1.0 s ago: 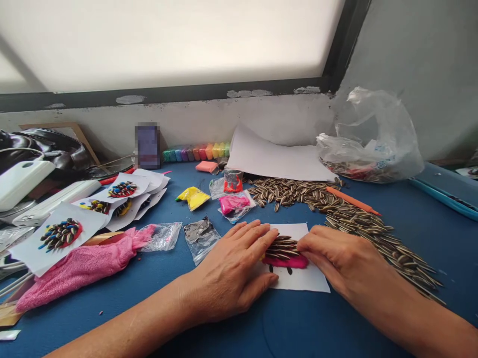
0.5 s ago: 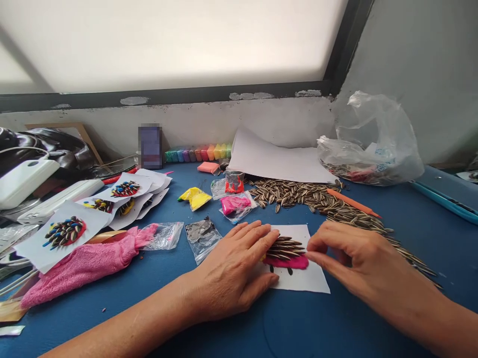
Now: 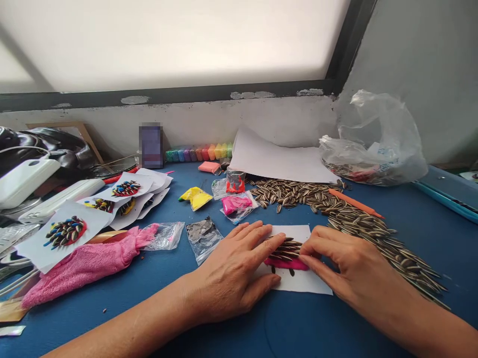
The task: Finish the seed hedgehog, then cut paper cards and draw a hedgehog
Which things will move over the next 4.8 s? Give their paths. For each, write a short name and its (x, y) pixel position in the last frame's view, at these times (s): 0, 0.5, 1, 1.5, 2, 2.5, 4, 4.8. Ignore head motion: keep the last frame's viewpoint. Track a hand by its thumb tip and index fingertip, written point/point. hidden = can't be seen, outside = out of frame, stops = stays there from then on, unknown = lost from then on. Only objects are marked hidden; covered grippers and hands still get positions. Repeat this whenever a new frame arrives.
striped sunflower seed: hidden hidden hidden hidden hidden (327, 220) (316, 239) (318, 223)
left hand: (277, 279)/(287, 238) (276, 279)/(284, 232) (275, 278)/(281, 230) stops
right hand: (302, 253)/(305, 267) (315, 237)/(319, 248) (341, 216)/(339, 224) (341, 215)/(336, 218) (343, 213)/(331, 213) (330, 216)/(327, 221) (321, 239)/(318, 243) (329, 222)/(322, 226)

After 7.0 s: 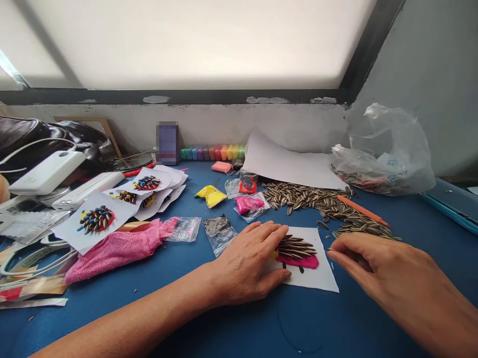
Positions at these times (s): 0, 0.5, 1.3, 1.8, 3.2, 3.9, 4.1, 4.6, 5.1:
striped sunflower seed: (328, 252) (289, 263) (283, 258) (285, 258) (293, 257) stops
striped sunflower seed: hidden hidden hidden hidden hidden hidden hidden (331, 219) (323, 227)
left hand: (290, 275)/(292, 232) (288, 276)/(293, 232) (287, 276)/(292, 235) (286, 275)/(292, 233) (252, 244)/(276, 218) (253, 242)/(274, 221) (252, 241)/(274, 221) (253, 242)/(276, 223) (262, 241)/(281, 228)
right hand: (333, 246)/(337, 261) (301, 261)/(290, 269) (294, 253)/(292, 268) (296, 256)/(292, 270) (332, 215)/(328, 224) (340, 221)/(334, 227) (325, 224)/(318, 225) (332, 218)/(334, 228) (328, 229)/(327, 234)

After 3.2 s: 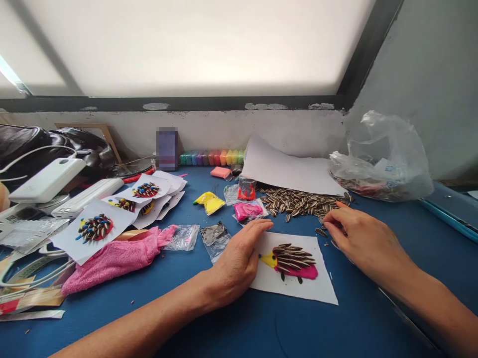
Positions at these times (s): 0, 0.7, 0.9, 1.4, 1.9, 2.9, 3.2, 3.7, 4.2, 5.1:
striped sunflower seed: hidden hidden hidden (328, 227) (320, 236) (296, 272) (293, 271) stops
left hand: (249, 253)/(274, 226) (250, 250)/(272, 228) (250, 249)/(272, 228) (251, 250)/(274, 231) (260, 250)/(279, 236) (274, 285)/(286, 239) stops
right hand: (329, 222)/(326, 231) (337, 229)/(332, 235) (322, 232)/(316, 232) (330, 226)/(331, 236) (325, 238)/(324, 243) (312, 275)/(299, 281) (309, 273)/(297, 281) (306, 272)/(293, 277) (303, 272)/(294, 282) (327, 253)/(319, 260)

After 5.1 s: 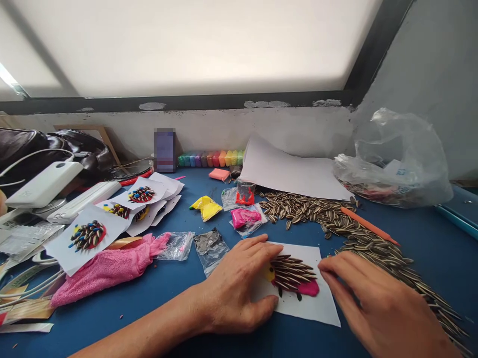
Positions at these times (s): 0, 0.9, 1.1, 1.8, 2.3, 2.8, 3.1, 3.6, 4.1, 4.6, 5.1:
striped sunflower seed: hidden hidden hidden hidden hidden (303, 219) (300, 223) (310, 227) (309, 282) (302, 285) (298, 284)
right hand: (328, 271)/(320, 276) (300, 222)/(289, 220) (303, 222)/(293, 223) (307, 220)/(298, 217) (321, 217)/(305, 212) (312, 223)/(300, 221) (309, 224)/(301, 228) (318, 224)/(310, 229) (326, 284)/(313, 291) (317, 286)/(305, 291) (317, 285)/(303, 295)

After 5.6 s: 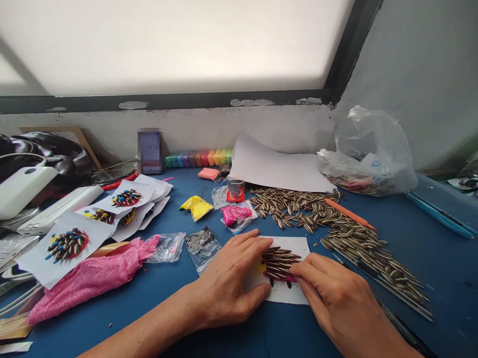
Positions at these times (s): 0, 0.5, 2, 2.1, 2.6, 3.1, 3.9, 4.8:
striped sunflower seed: hidden hidden (300, 222) (304, 234) (293, 277) (287, 278) stops
right hand: (301, 271)/(291, 282) (320, 251)/(312, 256) (305, 221)/(302, 230) (308, 233)/(305, 242) (308, 277)/(296, 280) (302, 279)/(290, 285) (309, 279)/(292, 289) (324, 250)/(318, 256)

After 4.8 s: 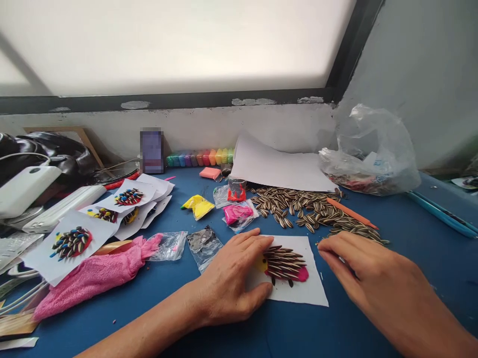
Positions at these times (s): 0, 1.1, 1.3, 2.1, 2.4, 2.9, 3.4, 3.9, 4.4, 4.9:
striped sunflower seed: hidden hidden hidden (290, 206) (289, 203) (319, 235) (318, 256) (323, 262) (313, 270) (305, 270)
right hand: (326, 249)/(320, 255) (304, 219)/(305, 225) (311, 214)/(310, 221) (297, 210)/(289, 214) (300, 210)/(292, 212) (321, 233)/(316, 235) (325, 255)/(319, 263) (330, 256)/(330, 273) (323, 265)/(314, 275) (316, 270)/(310, 278)

